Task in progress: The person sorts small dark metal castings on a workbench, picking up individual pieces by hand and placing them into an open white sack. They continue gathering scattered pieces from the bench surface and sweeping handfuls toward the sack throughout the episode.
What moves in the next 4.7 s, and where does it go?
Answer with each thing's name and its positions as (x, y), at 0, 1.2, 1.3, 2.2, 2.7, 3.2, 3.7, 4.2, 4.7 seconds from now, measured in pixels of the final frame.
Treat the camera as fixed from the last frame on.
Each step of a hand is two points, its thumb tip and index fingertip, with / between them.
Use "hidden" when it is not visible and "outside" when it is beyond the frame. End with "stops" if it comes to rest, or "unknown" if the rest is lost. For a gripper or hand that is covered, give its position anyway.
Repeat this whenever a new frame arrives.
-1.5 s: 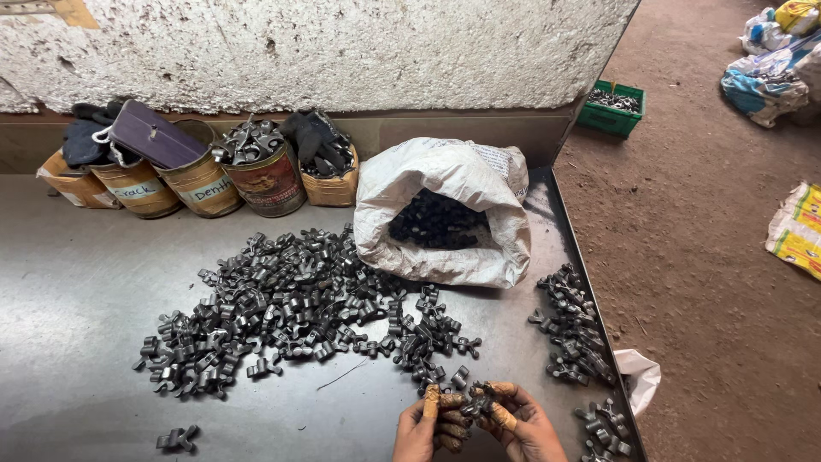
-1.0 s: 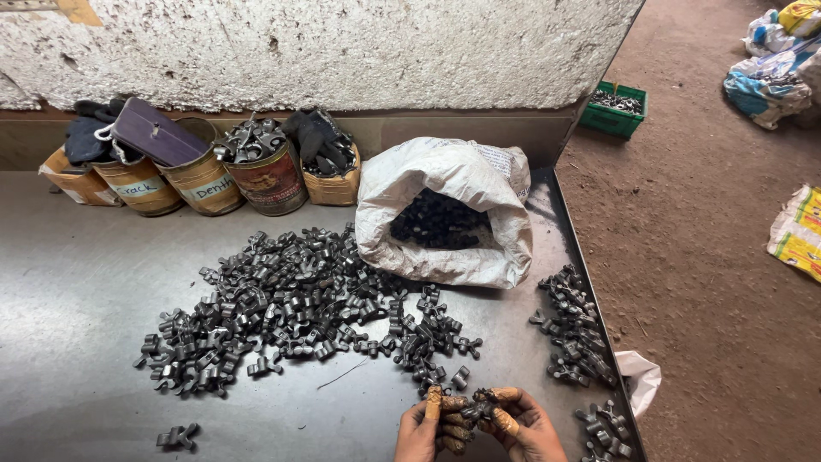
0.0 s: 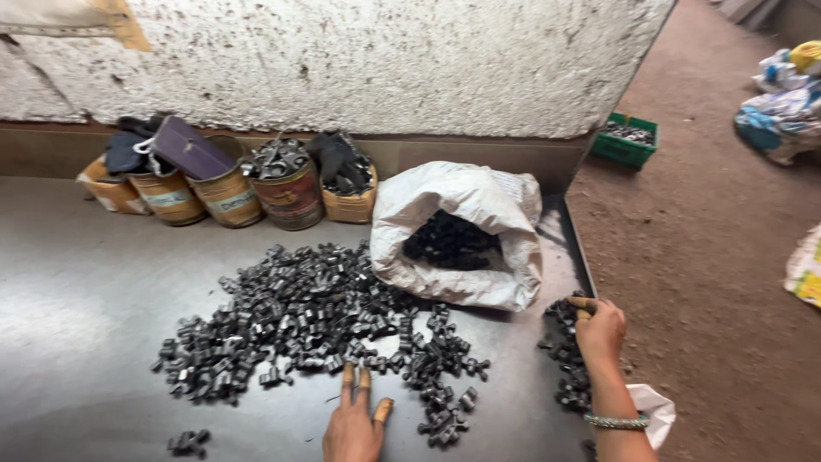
handful of dark metal castings: hidden hidden hidden (499, 423) (501, 416) (489, 434) (483, 454) hidden hidden
right hand: (580, 306)/(575, 290) (512, 427)/(495, 414) (501, 430)/(487, 418) (512, 434)/(496, 406) (498, 428)/(504, 397) (506, 431)/(492, 413) (494, 442)/(483, 425) (466, 451)/(452, 434) (475, 460)/(465, 445)

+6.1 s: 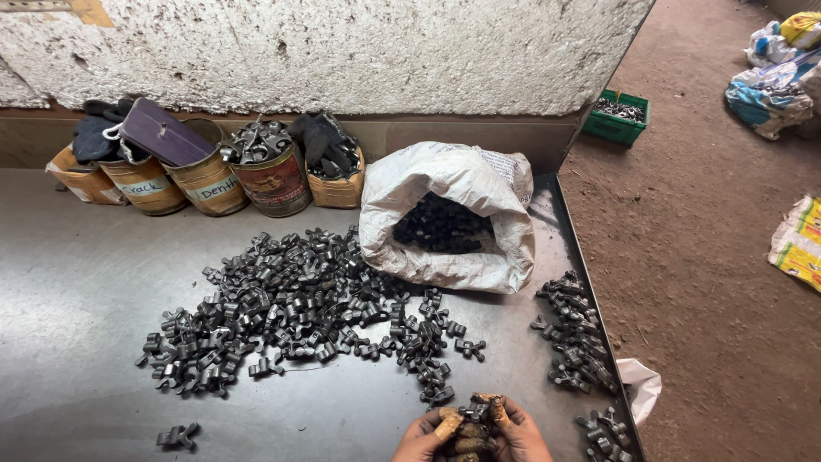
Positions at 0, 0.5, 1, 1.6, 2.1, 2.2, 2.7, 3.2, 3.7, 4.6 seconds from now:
handful of dark metal castings: hidden hidden (446, 416) (479, 412) (491, 412) (493, 413) (492, 418) (484, 353) hidden hidden
handful of dark metal castings: hidden hidden hidden hidden hidden hidden hidden hidden (459, 388) (478, 420)
left hand: (451, 417)/(462, 410) (442, 381)/(436, 356) (424, 381)/(425, 361) (435, 412)/(432, 392) (451, 432)/(451, 417) (451, 434)/(453, 420) (443, 429)/(438, 414) (431, 422)/(421, 400) (432, 415)/(420, 380) (476, 423)/(455, 379)
right hand: (495, 405)/(481, 393) (464, 420)/(467, 399) (458, 428)/(454, 394) (481, 422)/(490, 384) (510, 411)/(498, 392) (510, 412)/(499, 393) (507, 413)/(497, 399) (478, 383)/(482, 348) (470, 404)/(470, 379) (496, 412)/(477, 399)

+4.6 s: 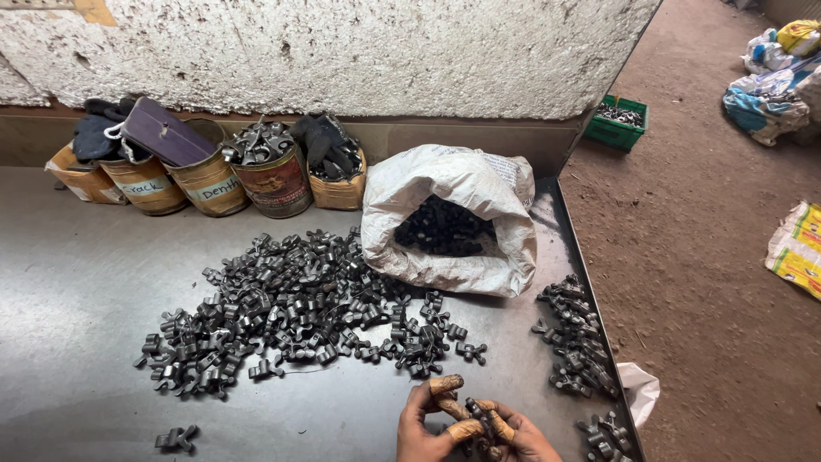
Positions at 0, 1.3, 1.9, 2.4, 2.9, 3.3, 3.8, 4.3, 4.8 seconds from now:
handful of dark metal castings: hidden (478, 420) (472, 421) (486, 438) hidden hidden hidden hidden hidden
handful of dark metal castings: hidden hidden hidden hidden (444, 393) (465, 409) (476, 425) (469, 427) hidden
left hand: (476, 427)/(455, 383) (464, 434)/(448, 387) (477, 440)/(462, 399) (462, 444)/(438, 404) (432, 434)/(409, 380) (451, 424)/(432, 381) (472, 436)/(457, 399) (453, 441)/(444, 430) (440, 440)/(425, 418)
right hand: (496, 416)/(476, 402) (497, 426)/(494, 401) (495, 412)/(482, 398) (472, 439)/(476, 420) (455, 408)/(449, 370) (486, 413)/(496, 376) (487, 426)/(479, 402) (482, 427)/(471, 414) (472, 399)/(468, 367)

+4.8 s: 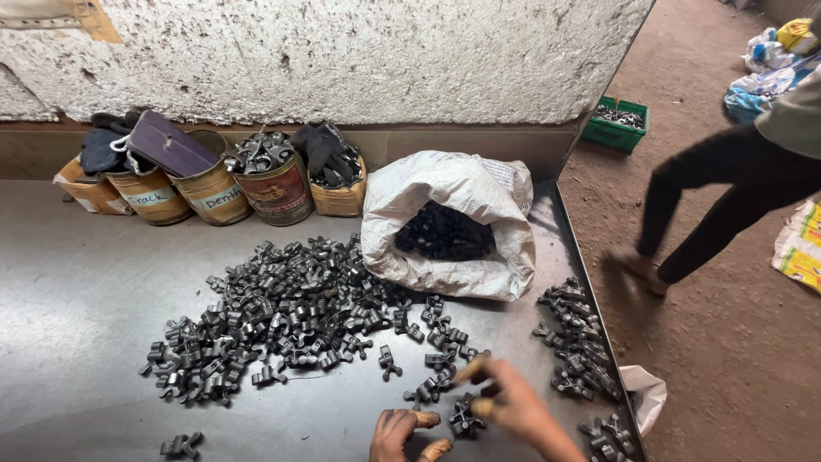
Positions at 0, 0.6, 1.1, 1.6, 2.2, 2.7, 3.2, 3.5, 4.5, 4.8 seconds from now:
handful of dark metal castings: hidden hidden hidden (482, 415) (499, 423) (484, 437) (488, 429) (475, 429) (481, 422) (486, 423)
left hand: (444, 445)/(429, 423) (462, 429)/(451, 388) (467, 422)/(453, 384) (423, 400)/(409, 355) (448, 420)/(435, 381) (464, 431)/(461, 425) (464, 434)/(453, 430) (429, 420)/(429, 403) (436, 413)/(456, 416) (445, 418)/(454, 413)
right hand: (475, 403)/(471, 371) (487, 433)/(490, 405) (489, 414)/(476, 407) (488, 389)/(490, 357) (492, 441)/(500, 402) (487, 452)/(505, 403) (484, 444)/(496, 416) (490, 441)/(495, 404) (497, 426)/(496, 402) (504, 417)/(500, 402)

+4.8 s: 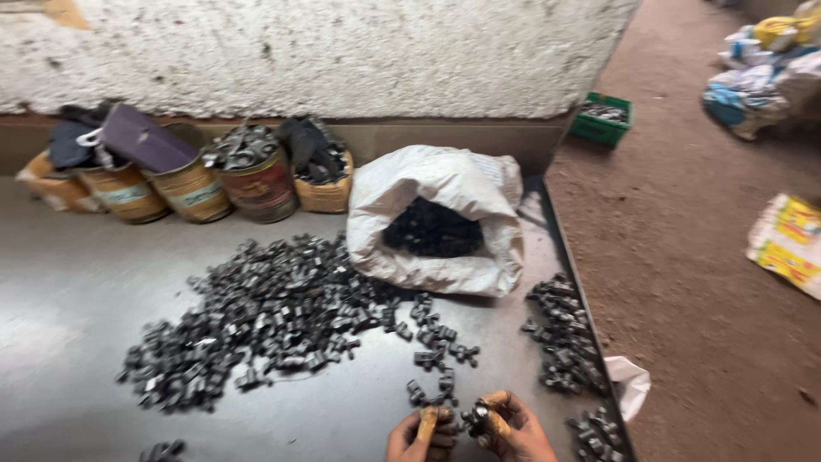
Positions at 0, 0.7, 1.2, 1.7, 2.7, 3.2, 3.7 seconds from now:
handful of dark metal castings: hidden hidden (474, 406) (469, 437) (470, 422) (457, 423) (458, 433)
left hand: (435, 415)/(444, 409) (428, 441)/(406, 348) (432, 441)/(416, 357) (435, 452)/(420, 370) (441, 458)/(432, 390) (453, 434)/(445, 415) (453, 441)/(444, 427)
right hand: (494, 412)/(490, 397) (482, 372)/(469, 359) (486, 418)/(489, 392) (467, 441)/(461, 414) (484, 427)/(483, 397) (481, 436)/(478, 423) (476, 447)/(474, 429)

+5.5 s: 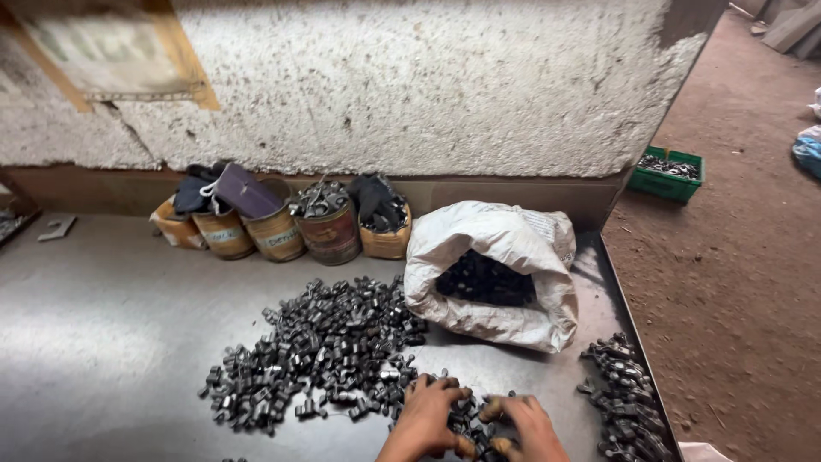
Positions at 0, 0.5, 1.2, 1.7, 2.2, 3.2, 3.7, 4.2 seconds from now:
handful of dark metal castings: hidden hidden outside outside outside (486, 460) hidden hidden
left hand: (464, 444)/(464, 394) (443, 323)/(412, 286) (449, 416)/(434, 391) outside outside (463, 441)/(454, 405) (443, 314)/(429, 297) (438, 280)/(424, 267)

